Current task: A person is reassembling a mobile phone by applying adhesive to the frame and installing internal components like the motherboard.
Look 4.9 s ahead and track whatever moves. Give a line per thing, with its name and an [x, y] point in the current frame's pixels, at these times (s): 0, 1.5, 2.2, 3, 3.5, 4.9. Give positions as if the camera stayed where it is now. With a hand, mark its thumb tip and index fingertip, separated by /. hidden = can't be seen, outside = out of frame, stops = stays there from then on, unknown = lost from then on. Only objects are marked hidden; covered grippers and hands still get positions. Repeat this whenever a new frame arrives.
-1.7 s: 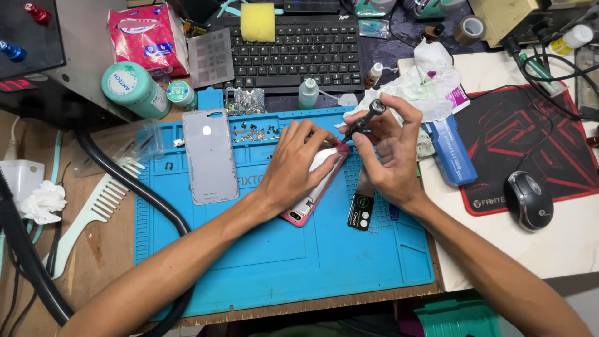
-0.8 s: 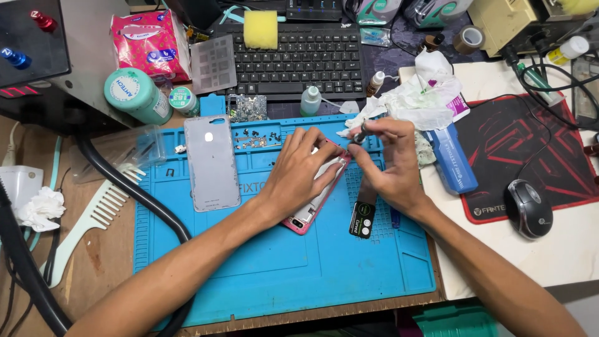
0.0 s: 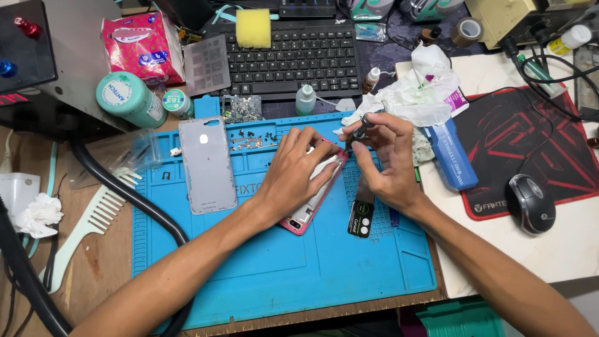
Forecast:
black precision screwdriver: [358, 134] [373, 153] [342, 155] [250, 152] [252, 153] [354, 139]
left hand: [336, 163]/[335, 154] [337, 158]/[337, 149] [314, 150]/[308, 154] [188, 168]/[200, 160] [202, 173]/[212, 164] [342, 178]/[337, 148]
right hand: [354, 146]/[372, 114] [362, 157]/[351, 146] [326, 155]/[311, 144] [235, 154]/[225, 140] [237, 162]/[221, 143] [350, 151]/[364, 120]

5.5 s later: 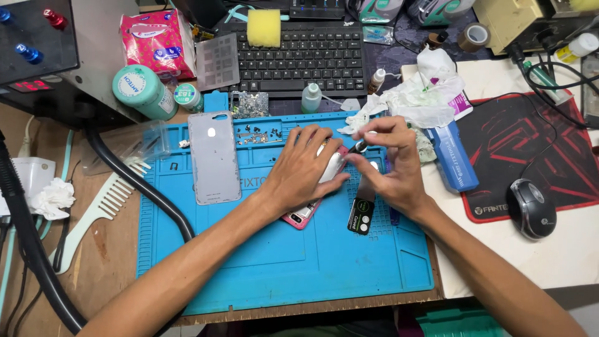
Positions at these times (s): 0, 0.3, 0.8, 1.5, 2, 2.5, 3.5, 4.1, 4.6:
black precision screwdriver: [358, 147] [361, 145] [362, 147] [358, 150] [360, 145] [354, 139] [355, 156] [276, 159] [303, 134]
left hand: [346, 175]/[341, 144] [347, 175]/[342, 143] [348, 174]/[343, 144] [346, 171]/[342, 145] [346, 172]/[342, 145] [345, 171]/[341, 145] [309, 153]/[309, 154] [222, 162]/[220, 164] [192, 158]/[210, 153]
right hand: [355, 155]/[371, 137] [357, 151]/[369, 139] [365, 142]/[377, 134] [355, 148]/[367, 140] [364, 142]/[374, 131] [349, 152]/[361, 126] [343, 165]/[347, 146] [268, 167]/[261, 149] [294, 134]/[288, 113]

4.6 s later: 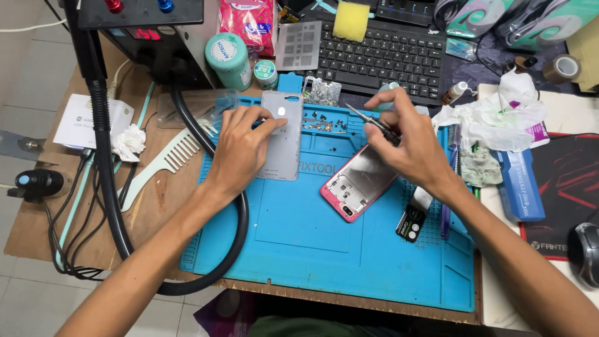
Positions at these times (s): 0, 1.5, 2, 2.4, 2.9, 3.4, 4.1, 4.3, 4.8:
black precision screwdriver: [380, 127] [432, 129] [425, 136] [427, 139] [426, 140] [428, 140] [429, 131] [426, 130] [429, 126]
left hand: [267, 128]/[284, 127] [395, 169]/[398, 164] [390, 168]/[394, 163] stops
right hand: [371, 126]/[370, 104] [419, 139]/[457, 108] [411, 146]/[444, 123] [429, 138]/[445, 126] [428, 138]/[446, 131] [432, 136]/[451, 129] [413, 142]/[447, 114] [418, 143]/[441, 114] [422, 139]/[452, 107]

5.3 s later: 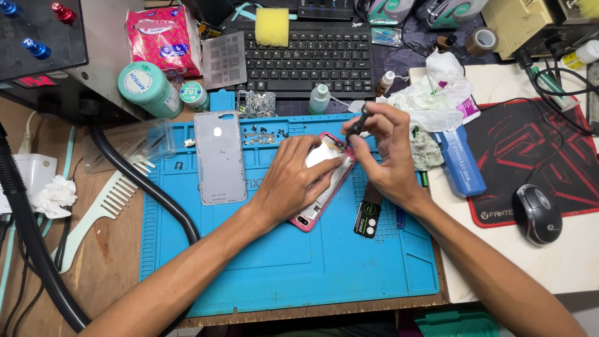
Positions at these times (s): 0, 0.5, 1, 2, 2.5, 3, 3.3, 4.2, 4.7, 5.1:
black precision screwdriver: [358, 125] [356, 127] [371, 121] [370, 152] [370, 153] [369, 153] [369, 152] [376, 146] [355, 146] [350, 148]
right hand: [352, 138]/[369, 104] [348, 142]/[367, 107] [368, 132]/[396, 95] [365, 160]/[356, 145] [359, 160]/[349, 144] [361, 161]/[352, 147] [360, 160]/[351, 145] [363, 147]/[351, 132] [344, 156]/[344, 150] [347, 154]/[346, 147]

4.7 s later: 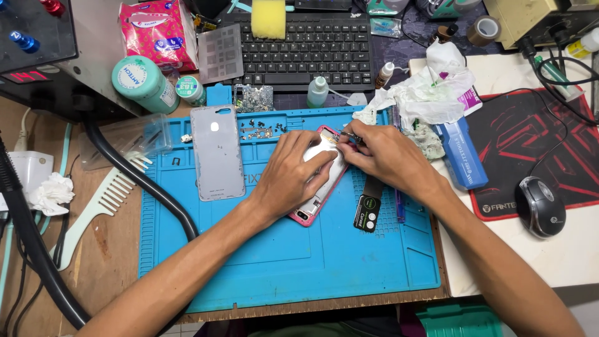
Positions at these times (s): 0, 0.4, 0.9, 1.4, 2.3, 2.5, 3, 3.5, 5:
black precision screwdriver: [356, 139] [350, 141] [382, 107] [373, 122] [356, 132] [358, 130] [359, 128] [371, 124] [318, 110]
left hand: [327, 161]/[332, 157] [328, 162]/[331, 158] [335, 161]/[333, 146] [352, 160]/[340, 142] [352, 161]/[337, 145] [354, 162]/[339, 145] [353, 160]/[339, 142] [344, 145]/[340, 142] [212, 143]/[221, 138]
right hand: [344, 149]/[345, 143] [347, 147]/[346, 140] [373, 116]/[388, 95] [361, 136]/[391, 95] [345, 144]/[366, 126] [365, 127]/[373, 120] [364, 128]/[374, 118] [382, 121]/[401, 109] [305, 119]/[295, 101]

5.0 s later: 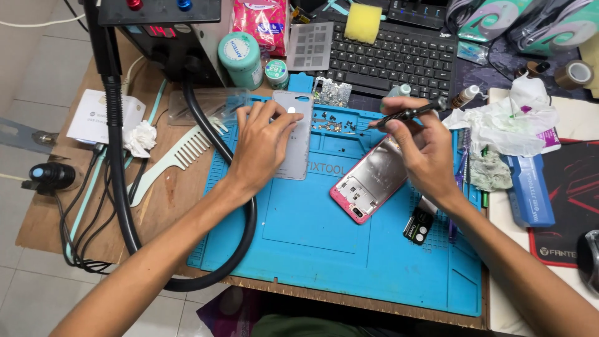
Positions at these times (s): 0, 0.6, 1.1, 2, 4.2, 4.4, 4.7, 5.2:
black precision screwdriver: [408, 113] [445, 122] [426, 129] [420, 138] [428, 133] [429, 135] [430, 139] [433, 139]
left hand: [294, 124]/[301, 121] [403, 161]/[398, 133] [407, 163]/[396, 137] [410, 162]/[399, 135] unknown
right hand: [392, 119]/[387, 100] [424, 134]/[477, 101] [412, 139]/[447, 112] [425, 135]/[435, 127] [420, 138]/[441, 127] [420, 138]/[440, 128] [424, 141]/[442, 132] [427, 140]/[445, 128]

